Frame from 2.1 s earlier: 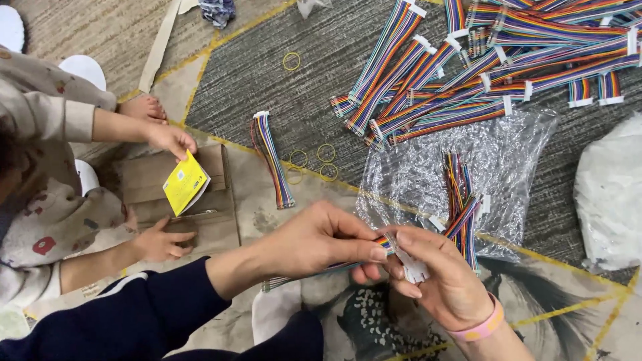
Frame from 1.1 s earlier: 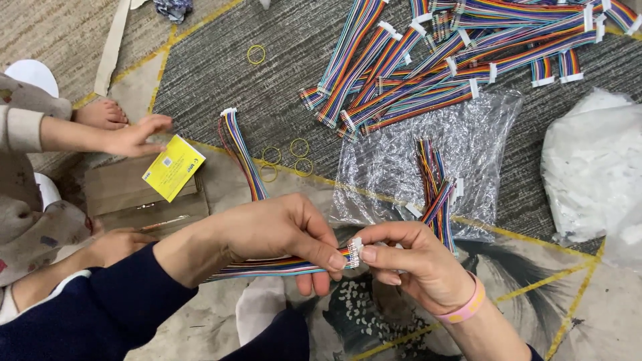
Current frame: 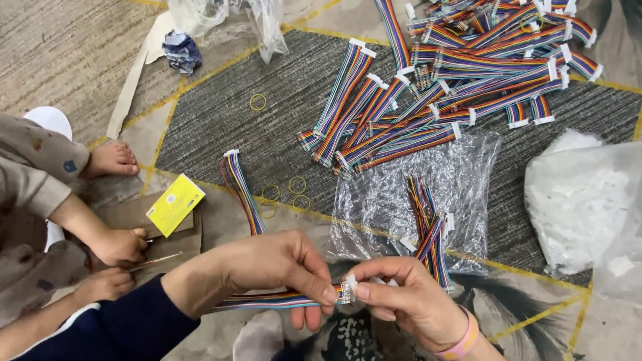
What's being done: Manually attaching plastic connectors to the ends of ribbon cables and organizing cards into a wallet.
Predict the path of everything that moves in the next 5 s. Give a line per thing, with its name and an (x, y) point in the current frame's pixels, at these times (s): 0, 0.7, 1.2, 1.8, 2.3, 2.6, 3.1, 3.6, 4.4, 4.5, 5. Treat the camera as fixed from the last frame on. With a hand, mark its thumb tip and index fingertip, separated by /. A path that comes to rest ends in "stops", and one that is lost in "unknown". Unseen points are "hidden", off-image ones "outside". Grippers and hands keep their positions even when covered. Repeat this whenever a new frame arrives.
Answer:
rainbow ribbon cable: (271, 300) (273, 300) (274, 297) (288, 295) (298, 291) (302, 290) (297, 296) (279, 301) (280, 300) (280, 299) (293, 296)
white plastic connector: (350, 287) (349, 286) (349, 284) (354, 282) (355, 269) (352, 269) (356, 270) (355, 287) (351, 286) stops
bunch of white plastic connectors: hidden (380, 283) (382, 280) (381, 295) (389, 292) (387, 276) (391, 305) (398, 311) (397, 312) (398, 313) (382, 285)
left hand: (329, 302)/(326, 313) (330, 300)/(327, 311) (328, 299)/(325, 310) (333, 297)/(332, 304) (335, 284)/(334, 295) (337, 281)/(335, 296) (337, 290)/(337, 301) (334, 302)/(332, 311) (332, 303)/(327, 310) (331, 301)/(326, 310) (330, 296)/(325, 305)
right hand: (364, 292)/(351, 283) (359, 291)/(348, 284) (362, 290)/(349, 283) (357, 277)/(343, 277) (367, 273)/(353, 273) (361, 273)/(353, 274) (363, 277)/(346, 261) (367, 292)/(350, 280) (362, 291)/(347, 280) (362, 291)/(348, 280) (355, 290)/(345, 284)

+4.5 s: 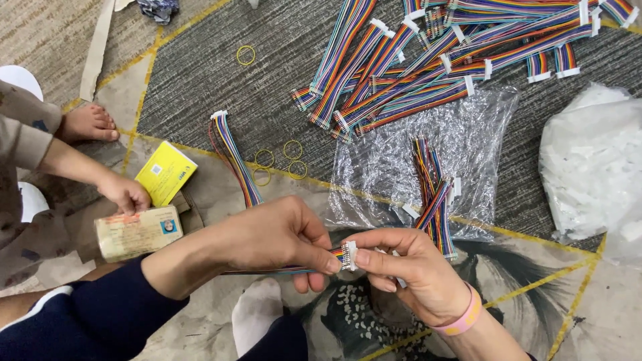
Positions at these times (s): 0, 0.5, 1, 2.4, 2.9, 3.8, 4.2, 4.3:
rainbow ribbon cable: (276, 271) (290, 267) (332, 252) (315, 252) (330, 252) (320, 247) (304, 231) (306, 231)
white plastic connector: (351, 255) (348, 254) (343, 250) (352, 243) (354, 240) (354, 240) (349, 236) (348, 239)
bunch of white plastic connectors: (400, 281) (384, 253) (377, 256) (388, 251) (388, 249) (389, 250) (381, 246) (380, 248)
left hand: (330, 272)/(325, 280) (329, 266)/(324, 275) (332, 266)/(319, 276) (336, 238)/(327, 257) (336, 236)/(327, 242) (327, 238)/(317, 257) stops
right hand: (362, 260)/(348, 249) (355, 259)/(345, 253) (349, 256)/(342, 250) (360, 252)/(348, 241) (360, 252)/(349, 236) (362, 248)/(350, 236) (353, 246)/(351, 234) (351, 249)/(349, 239)

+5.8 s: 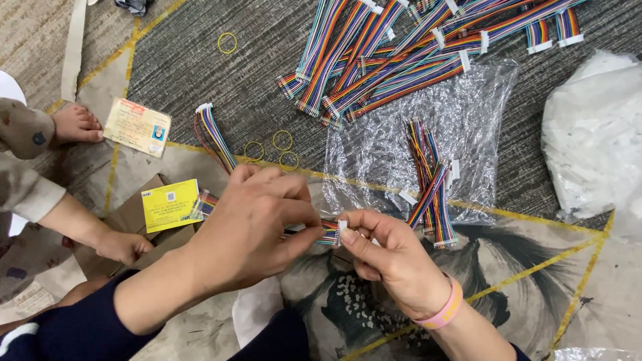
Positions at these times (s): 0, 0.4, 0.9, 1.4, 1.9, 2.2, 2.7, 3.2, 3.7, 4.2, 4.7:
rainbow ribbon cable: (291, 231) (292, 232) (217, 211) (222, 202) (226, 213) (289, 219) (216, 235) (199, 235) (287, 235) stops
white plastic connector: (342, 230) (340, 231) (342, 227) (345, 225) (343, 224) (343, 226) (336, 233) (327, 239) (328, 233) stops
bunch of white plastic connectors: (371, 240) (369, 241) (374, 265) (375, 262) (373, 235) (373, 236) (362, 241) (357, 245) (359, 240) (353, 239) (353, 240)
left hand: (315, 233)/(309, 231) (315, 232)/(308, 232) (317, 224)/(311, 217) (325, 225)/(320, 217) (321, 226)/(317, 226) (313, 231)/(318, 221) (309, 238)/(301, 245) (304, 241)/(292, 259) (304, 242)/(287, 250) (299, 242)/(287, 250) (306, 242)/(292, 249)
right hand: (345, 237)/(334, 230) (342, 239)/(332, 230) (346, 233)/(333, 227) (350, 233)/(337, 222) (347, 232)/(341, 221) (347, 233)/(340, 224) (339, 240)/(333, 232) (328, 250)/(324, 240) (331, 242)/(326, 234) (326, 238)/(321, 233) (326, 238)/(320, 231)

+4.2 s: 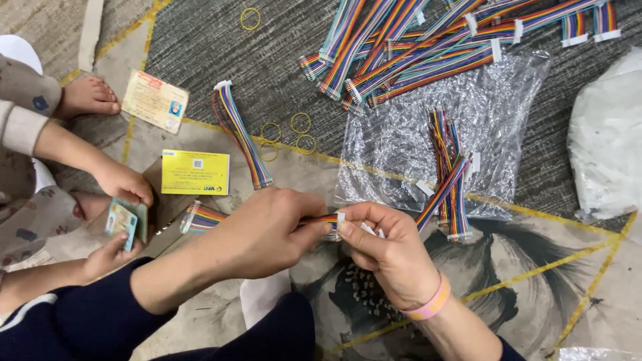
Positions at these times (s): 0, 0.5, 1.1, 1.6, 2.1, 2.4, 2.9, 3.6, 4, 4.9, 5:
rainbow ribbon cable: (306, 223) (308, 220) (304, 222) (315, 224) outside outside stops
rainbow ribbon cable: (441, 196) (441, 196) (441, 196) (441, 196) (446, 207) (437, 213) (426, 198) (397, 189) (375, 185) stops
white plastic connector: (340, 222) (341, 220) (342, 225) (349, 223) outside outside outside stops
left hand: (318, 229)/(306, 237) (325, 230)/(310, 236) (323, 231)/(306, 237) (328, 236)/(320, 234) (372, 39)/outside (351, 164)/(356, 132) (363, 222)/(361, 216) (357, 237)/(354, 232) (350, 238)/(350, 233) (333, 251)/(334, 246) (329, 250)/(329, 245)
right hand: (344, 228)/(339, 222) (344, 228)/(339, 220) (348, 230)/(340, 221) (355, 230)/(349, 220) (456, 200)/(464, 230) (413, 242)/(430, 253) (410, 247)/(430, 248) (405, 236)/(414, 232) (409, 204)/(411, 196) (444, 154)/(456, 141) (445, 155)/(455, 142)

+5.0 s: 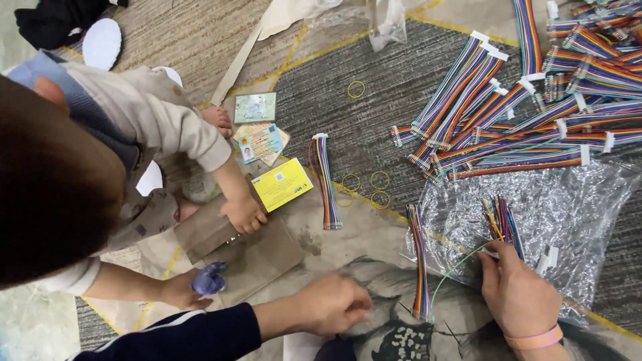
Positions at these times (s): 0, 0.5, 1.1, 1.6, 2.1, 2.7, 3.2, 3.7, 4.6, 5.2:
rainbow ribbon cable: (419, 264) (419, 264) (408, 262) (422, 274) (441, 290) (410, 286) (390, 242) (418, 236) (380, 246) (375, 254)
bunch of white plastic connectors: hidden hidden (492, 300) (502, 293) (492, 309) (463, 332) (435, 340) (431, 334) (424, 325) (422, 330)
left hand: (361, 317)/(361, 312) (262, 241)/(249, 204) (401, 310)/(420, 298) outside (426, 293)/(427, 292) (392, 278)/(400, 274) (390, 289)/(405, 273) (399, 305)/(414, 291) (386, 238)/(397, 239) (376, 215)/(389, 215)
right hand: (487, 257)/(498, 248) (488, 269)/(500, 256) (501, 284)/(481, 268) (503, 254)/(483, 262) (454, 310)/(444, 301) (455, 285)/(416, 316) (419, 309)/(412, 311) (404, 308)/(387, 305) (388, 320)/(382, 323) (387, 330)/(381, 332)

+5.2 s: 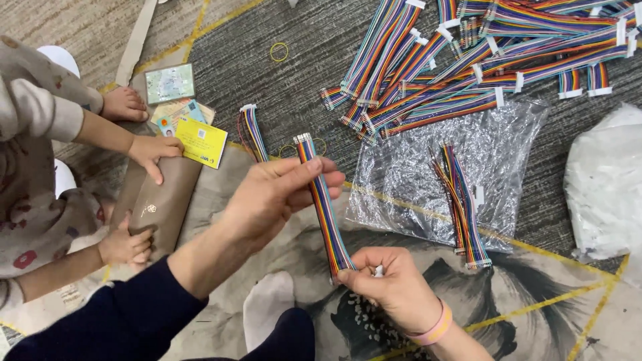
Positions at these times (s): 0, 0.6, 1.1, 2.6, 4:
rainbow ribbon cable: (323, 209) (318, 256) (334, 290) (348, 233) (305, 273)
bunch of white plastic connectors: (378, 272) hidden hidden (390, 264) (373, 274)
left hand: (312, 168)/(329, 167) (339, 219)/(351, 226) (356, 261)/(364, 270) (346, 241)/(353, 246) (341, 260)/(350, 265)
right hand: (346, 279)/(341, 282) (373, 233)/(354, 237) (361, 236)/(353, 234) (384, 216)/(353, 217) (365, 256)/(341, 249)

